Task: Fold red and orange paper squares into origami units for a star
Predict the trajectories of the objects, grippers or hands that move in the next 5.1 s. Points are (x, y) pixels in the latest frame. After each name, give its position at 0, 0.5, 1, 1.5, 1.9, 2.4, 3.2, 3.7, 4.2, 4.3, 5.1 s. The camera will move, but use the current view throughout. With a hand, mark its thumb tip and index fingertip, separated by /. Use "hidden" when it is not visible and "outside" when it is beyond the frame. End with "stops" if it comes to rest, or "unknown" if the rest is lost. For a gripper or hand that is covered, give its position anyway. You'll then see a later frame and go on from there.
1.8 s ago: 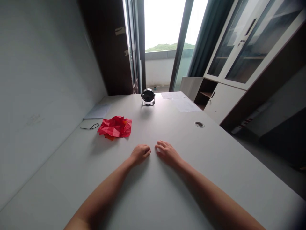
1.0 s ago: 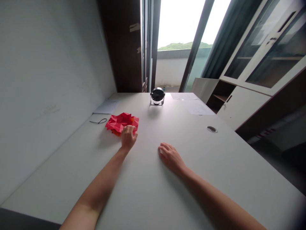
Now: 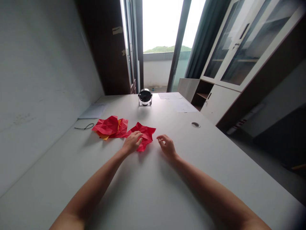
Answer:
creased red paper square: (142, 136) (145, 138) (141, 135) (112, 129) (108, 128) (108, 128) (108, 128) (108, 128) (108, 128) (108, 128) (113, 129)
left hand: (142, 139)/(144, 136) (145, 145)/(144, 135) (129, 130)/(132, 126) (114, 126)/(113, 123) (128, 129)/(127, 124) (141, 145)/(139, 133) (141, 146)/(140, 135) (140, 144)/(140, 135) (134, 137)/(135, 136) (131, 135)/(132, 132) (127, 135)/(132, 129)
right hand: (159, 139)/(157, 140) (149, 137)/(146, 136) (151, 141)/(148, 136) (152, 140)/(149, 136) (151, 141)/(149, 136) (151, 144)/(151, 133) (151, 145)/(150, 136) (151, 146)/(150, 137) (153, 144)/(150, 137) stops

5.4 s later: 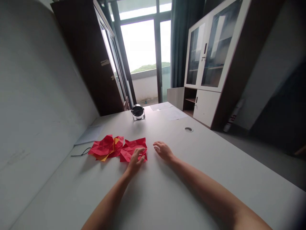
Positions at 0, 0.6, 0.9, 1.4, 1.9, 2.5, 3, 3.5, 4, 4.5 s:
creased red paper square: (134, 150) (144, 153) (144, 156) (145, 157) (144, 157) (144, 154) (146, 155) (144, 153) stops
left hand: (142, 156)/(145, 149) (146, 162)/(144, 152) (141, 157)/(142, 154) (141, 160)/(138, 151) (137, 158)/(139, 154) (132, 150)/(132, 150) (145, 162)/(145, 154) (142, 160)/(140, 151) (145, 162)/(145, 152) (143, 160)/(143, 152)
right hand: (155, 147)/(153, 146) (146, 152)/(146, 152) (144, 155)/(140, 153) (147, 160)/(145, 150) (149, 157)/(148, 153) (154, 146)/(153, 145) (152, 151)/(149, 148) (148, 158)/(147, 149) (153, 151)/(150, 145) (153, 150)/(152, 144)

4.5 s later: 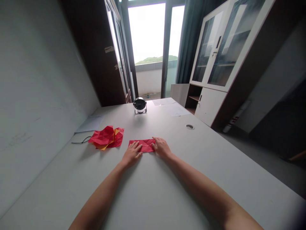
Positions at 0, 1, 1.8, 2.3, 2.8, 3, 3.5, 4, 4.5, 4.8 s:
creased red paper square: (144, 146) (141, 146) (142, 147) (142, 149) (142, 147) (142, 146) (142, 148) (144, 150) (140, 156) (141, 157)
left hand: (142, 153)/(143, 145) (141, 152)/(141, 144) (141, 152)/(143, 146) (142, 154)/(144, 146) (141, 152)/(142, 146) (139, 150)/(139, 145) (141, 152)/(141, 144) (140, 150)/(142, 144) (139, 147)/(139, 149) (141, 148)/(142, 150)
right hand: (153, 143)/(152, 138) (150, 152)/(144, 150) (147, 153)/(143, 149) (146, 153)/(141, 148) (149, 148)/(147, 149) (150, 147)/(148, 148) (148, 147)/(147, 147) (150, 147)/(148, 147) (148, 147)/(146, 146) (147, 150)/(148, 152)

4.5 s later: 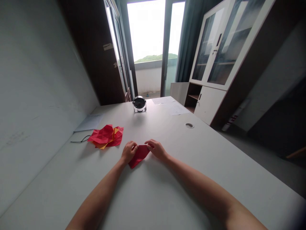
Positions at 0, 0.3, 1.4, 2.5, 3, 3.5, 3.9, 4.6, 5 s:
creased red paper square: (140, 155) (141, 156) (141, 150) (150, 154) (146, 154) (150, 162) (149, 160) (144, 154) (143, 150)
left hand: (138, 146)/(138, 148) (141, 147)/(141, 149) (135, 141)/(136, 140) (143, 150)/(144, 153) (137, 144)/(138, 146) (143, 149)/(142, 152) (139, 145)/(138, 148) (136, 143)/(136, 146) (133, 141)/(133, 144)
right hand: (148, 146)/(145, 145) (146, 149)/(147, 150) (146, 148)/(147, 151) (147, 145)/(148, 147) (148, 146)/(150, 148) (146, 150)/(146, 152) (146, 149)/(146, 151) (146, 146)/(148, 149) (148, 143)/(149, 147)

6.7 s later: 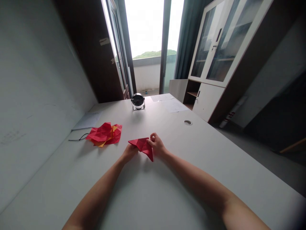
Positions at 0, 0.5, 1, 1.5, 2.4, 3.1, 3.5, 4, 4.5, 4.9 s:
left hand: (142, 146)/(142, 147) (140, 146)/(141, 148) (142, 147)/(141, 146) (139, 145)/(140, 146) (140, 147)/(141, 137) (140, 146)/(140, 136) (139, 144)/(141, 139) (138, 142)/(140, 143) (138, 143)/(139, 144) (135, 140)/(135, 140)
right hand: (147, 140)/(150, 140) (142, 149)/(141, 145) (142, 147)/(143, 145) (147, 144)/(147, 143) (146, 143)/(147, 143) (146, 145)/(147, 145) (147, 144)/(148, 143) (148, 146)/(145, 145) stops

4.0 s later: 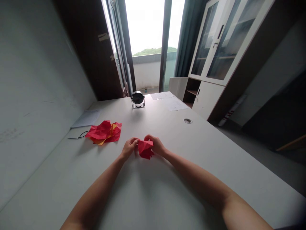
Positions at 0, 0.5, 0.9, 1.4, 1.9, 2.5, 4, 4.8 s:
creased red paper square: (145, 149) (141, 149) (139, 147) (138, 148) (139, 149) (141, 149) stops
left hand: (139, 140)/(141, 141) (139, 141)/(139, 142) (135, 138)/(135, 138) (136, 140)/(136, 140) (137, 141)/(137, 140) (139, 141)/(141, 139) (139, 141)/(140, 142) (139, 141)/(140, 142)
right hand: (148, 144)/(146, 143) (147, 144)/(144, 143) (148, 143)/(146, 142) (146, 145)/(143, 141) (143, 149)/(142, 146) (144, 145)/(146, 145) (147, 139)/(147, 142) (146, 139)/(147, 141)

